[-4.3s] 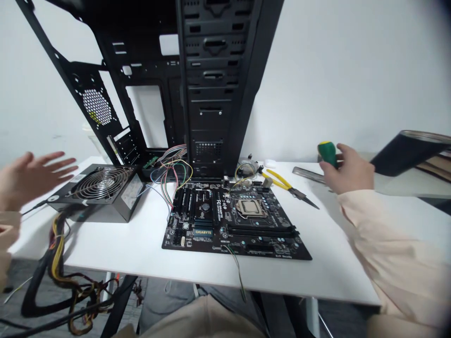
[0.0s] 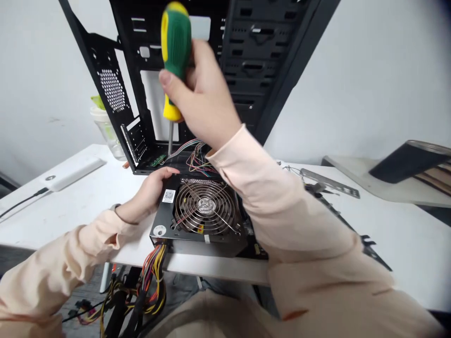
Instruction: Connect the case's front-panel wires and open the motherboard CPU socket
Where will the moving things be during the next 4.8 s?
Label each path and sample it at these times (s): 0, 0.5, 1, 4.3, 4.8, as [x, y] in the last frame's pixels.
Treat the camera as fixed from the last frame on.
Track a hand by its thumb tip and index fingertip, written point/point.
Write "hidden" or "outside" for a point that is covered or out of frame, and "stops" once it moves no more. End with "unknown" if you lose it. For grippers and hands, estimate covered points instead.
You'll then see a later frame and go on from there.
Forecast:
green and yellow screwdriver: hidden [195, 112] [187, 128] [175, 126] [173, 124]
left hand: [172, 175]/[178, 173] [164, 159]/[167, 161] [179, 168]/[178, 170] [185, 171]/[171, 172] [188, 170]/[173, 170]

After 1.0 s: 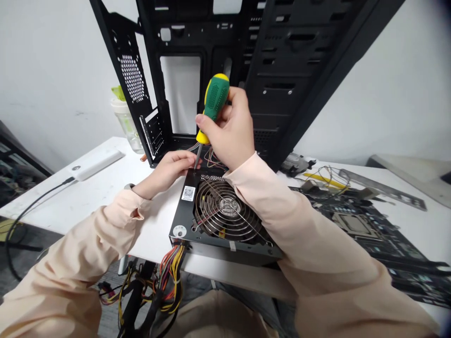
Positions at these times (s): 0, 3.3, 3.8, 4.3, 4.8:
green and yellow screwdriver: [211, 116] [197, 114] [195, 112] [197, 115] [192, 117]
left hand: [198, 161]/[197, 164] [207, 166]/[190, 166] [209, 165]/[192, 164] [207, 164]/[199, 164] [203, 161]/[201, 165]
right hand: [192, 114]/[213, 99] [186, 129]/[191, 115] [183, 135]/[192, 120] [186, 133]/[190, 119] [189, 132]/[192, 113]

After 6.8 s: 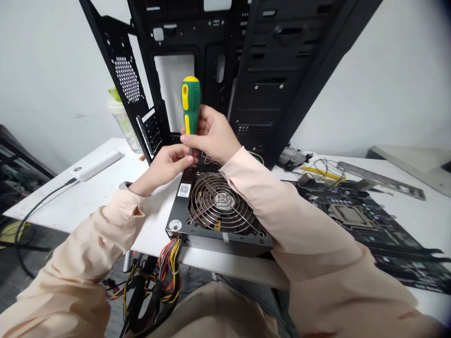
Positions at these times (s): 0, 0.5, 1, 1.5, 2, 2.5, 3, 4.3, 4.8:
green and yellow screwdriver: [191, 115] [186, 115] [192, 115] [185, 114] [189, 114] [193, 115] [191, 114] [155, 148] [140, 155]
left hand: [201, 160]/[194, 162] [200, 162]/[194, 167] [200, 163]/[198, 167] [201, 164]/[187, 165] [198, 163]/[186, 170] [198, 163]/[192, 170] [198, 162]/[185, 170] [177, 217]/[175, 224] [174, 222]/[177, 223]
right hand: [179, 138]/[181, 117] [180, 137]/[177, 113] [183, 140]/[179, 119] [180, 139]/[175, 117] [180, 143]/[182, 124] [185, 143]/[184, 125] [183, 140]/[184, 119] [149, 193]/[157, 170] [146, 209]/[142, 181]

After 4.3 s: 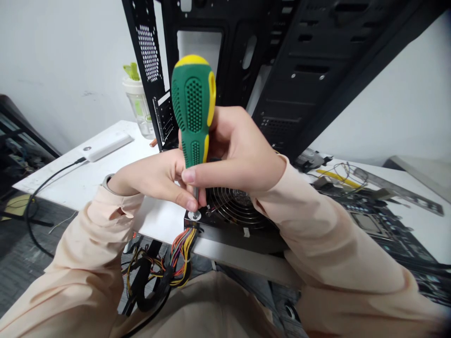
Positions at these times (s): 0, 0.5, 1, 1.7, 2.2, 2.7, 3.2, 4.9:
green and yellow screwdriver: [195, 127] [180, 133] [185, 134] [191, 135] [197, 135] [211, 138] [189, 132] [203, 133]
left hand: [201, 207]/[198, 214] [196, 211]/[201, 213] [207, 211]/[196, 207] [208, 206]/[206, 209] [202, 203]/[203, 209] [209, 204]/[202, 211] [204, 203]/[202, 204] [200, 202]/[200, 202]
right hand: [181, 178]/[193, 153] [179, 195]/[179, 164] unknown

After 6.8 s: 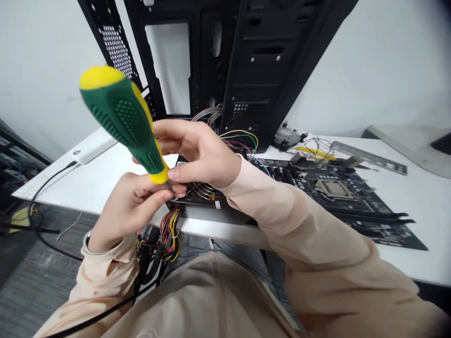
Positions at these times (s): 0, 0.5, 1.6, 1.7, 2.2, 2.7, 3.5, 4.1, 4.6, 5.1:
green and yellow screwdriver: [131, 130] [142, 125] [133, 124] [135, 124] [155, 120] [139, 123] [134, 122] [141, 121] [155, 122] [136, 124]
left hand: [175, 190]/[185, 193] [183, 189]/[177, 190] [176, 189]/[175, 182] [177, 189]/[173, 185] [177, 188]/[172, 190] [172, 191]/[179, 190] [174, 188]/[175, 189] [174, 189]/[177, 189] [176, 185]/[177, 189] [175, 185]/[174, 178]
right hand: [162, 175]/[132, 138] [162, 181]/[149, 152] [158, 186]/[146, 162] [156, 183]/[148, 160] [156, 180]/[146, 156] [158, 185]/[143, 148] [153, 182]/[146, 156] [156, 183]/[142, 157] [153, 183]/[144, 154] [141, 179]/[140, 166]

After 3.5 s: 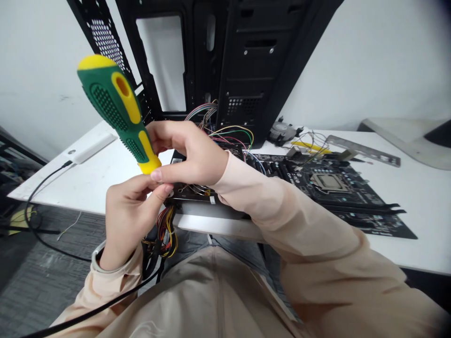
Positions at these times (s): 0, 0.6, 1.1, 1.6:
green and yellow screwdriver: [124, 120] [131, 118] [145, 119] [127, 122]
left hand: [169, 185]/[170, 186] [169, 187]/[172, 186] [171, 183]/[173, 186] [170, 182]/[169, 175]
right hand: [146, 180]/[138, 153] [149, 181]/[134, 155] [145, 180]/[137, 152] [134, 178]/[133, 164]

